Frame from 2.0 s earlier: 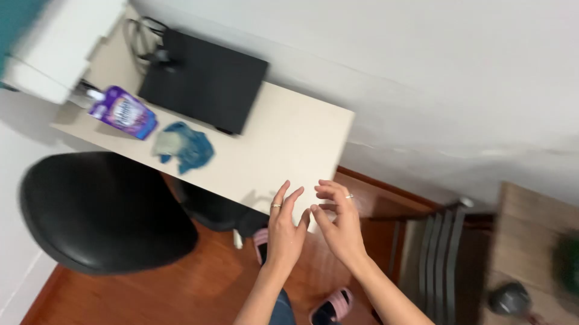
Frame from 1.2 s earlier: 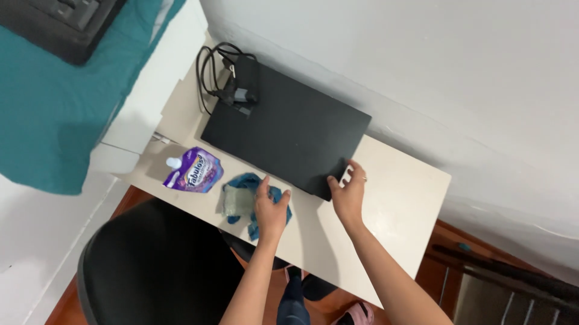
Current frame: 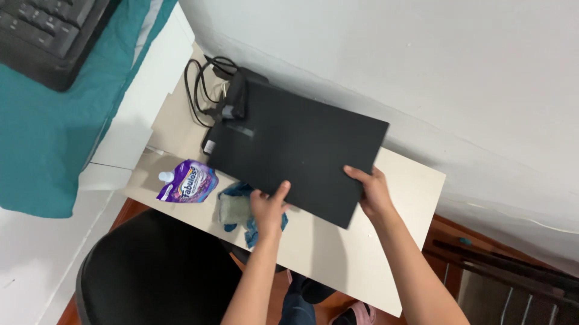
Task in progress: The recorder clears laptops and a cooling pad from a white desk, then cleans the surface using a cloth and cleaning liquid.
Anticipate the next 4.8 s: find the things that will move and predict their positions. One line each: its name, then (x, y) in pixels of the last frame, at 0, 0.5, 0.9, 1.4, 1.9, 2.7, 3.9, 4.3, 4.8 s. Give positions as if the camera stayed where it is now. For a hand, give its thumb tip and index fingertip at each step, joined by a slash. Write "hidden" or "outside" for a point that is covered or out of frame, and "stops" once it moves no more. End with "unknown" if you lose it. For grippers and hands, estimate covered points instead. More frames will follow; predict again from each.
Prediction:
black laptop with striped logo: (299, 152) (380, 230) (456, 299) outside outside outside outside stops
left hand: (288, 183)/(274, 182) (283, 197)/(270, 194) (336, 227)/(320, 218) outside/(468, 324) outside outside outside outside (315, 307)/(315, 303)
right hand: (347, 168)/(348, 162) (438, 247)/(431, 239) outside/(510, 314) outside outside outside outside outside (368, 292)/(369, 282)

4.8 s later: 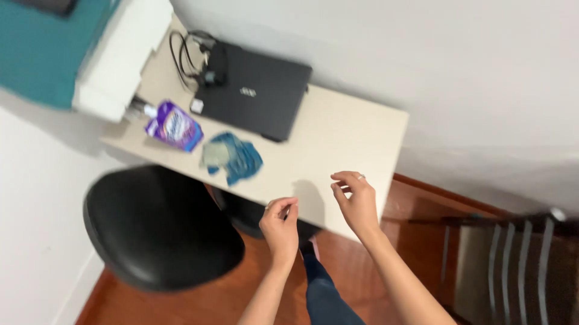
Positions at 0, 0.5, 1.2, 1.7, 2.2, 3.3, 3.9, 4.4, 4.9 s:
dark gray Acer laptop: (251, 91) (251, 91) (251, 88) (248, 76) (298, 96) (440, 283) outside outside outside
left hand: (294, 203)/(294, 200) (267, 141)/(264, 137) (263, 124)/(250, 114) (262, 118)/(249, 107) (264, 117)/(244, 108) (346, 224)/(329, 206) (444, 301)/(424, 281) outside/(473, 319) outside/(469, 321)
right hand: (334, 184)/(333, 176) (315, 111)/(308, 104) (296, 109)/(303, 120) (289, 99)/(299, 94) (346, 124)/(350, 122) (486, 323)/(482, 302) outside outside outside

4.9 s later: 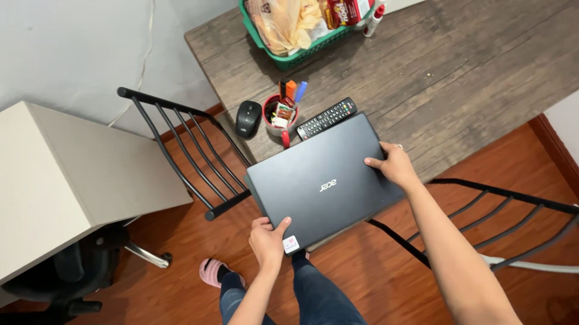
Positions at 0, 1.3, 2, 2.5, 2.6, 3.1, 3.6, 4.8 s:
dark gray Acer laptop: (325, 183) (313, 224) stops
left hand: (288, 219)/(270, 221) (241, 241)/(198, 204) outside outside outside outside outside outside
right hand: (366, 161)/(372, 146) (220, 207)/(214, 194) outside outside outside outside outside outside

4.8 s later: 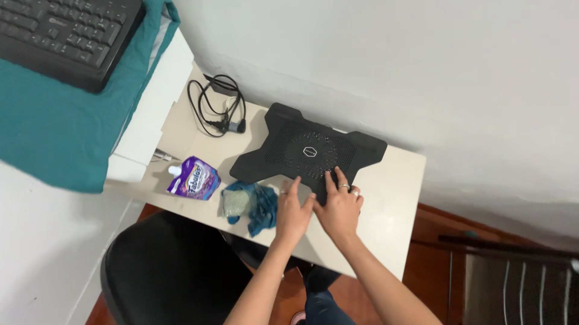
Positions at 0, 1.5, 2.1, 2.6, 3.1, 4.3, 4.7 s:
black X-shaped laptop cooling pad: (310, 153) outside outside outside outside outside hidden
left hand: (313, 195)/(297, 178) (418, 298)/(433, 255) outside/(514, 293) outside outside outside (346, 315)/(346, 297)
right hand: (319, 200)/(330, 173) outside/(515, 322) outside outside outside outside outside/(354, 308)

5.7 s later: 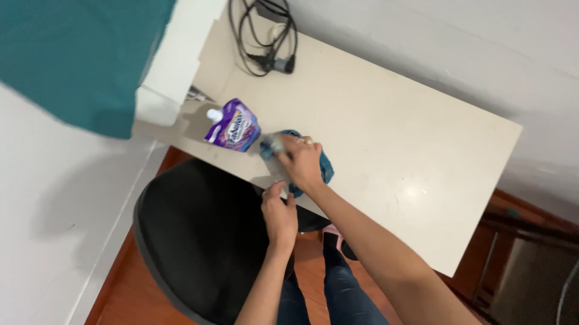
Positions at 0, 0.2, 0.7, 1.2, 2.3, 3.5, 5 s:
gray-green scouring sponge: (277, 144) (319, 120) (393, 120) (390, 155) (394, 144) (451, 144) (433, 162)
blue cloth: (312, 164) (302, 141) (319, 130) (292, 120) (290, 129) stops
left hand: (291, 193)/(283, 183) (306, 176)/(300, 161) (298, 135)/(299, 126) (319, 149)/(307, 123) (351, 155)/(350, 129) (364, 163)/(371, 129) (363, 162)/(370, 126)
right hand: (277, 159)/(274, 141) (321, 128)/(312, 124) (397, 124)/(390, 120) (386, 172)/(381, 153) (379, 159)/(375, 143) (432, 154)/(430, 147) (417, 181)/(414, 171)

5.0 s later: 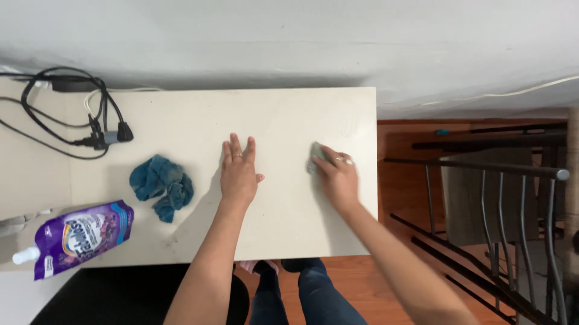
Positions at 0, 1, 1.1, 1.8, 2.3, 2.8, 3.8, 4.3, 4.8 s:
gray-green scouring sponge: (318, 158) (356, 136) (353, 101) (361, 150) (340, 201) (305, 107) (237, 213) (277, 196) (259, 213)
left hand: (261, 178)/(251, 138) (259, 175)/(249, 136) (259, 175)/(249, 136) (278, 196)/(283, 163) (273, 190)/(283, 161) (275, 191)/(285, 162) (222, 226)/(222, 201) (233, 247)/(219, 217) (234, 249)/(222, 215)
right hand: (321, 174)/(313, 166) (361, 146)/(354, 140) (362, 110)/(351, 101) (366, 158)/(358, 151) (353, 211)/(341, 204) (315, 118)/(306, 111) (241, 224)/(233, 214) (285, 206)/(276, 198) (265, 222)/(258, 215)

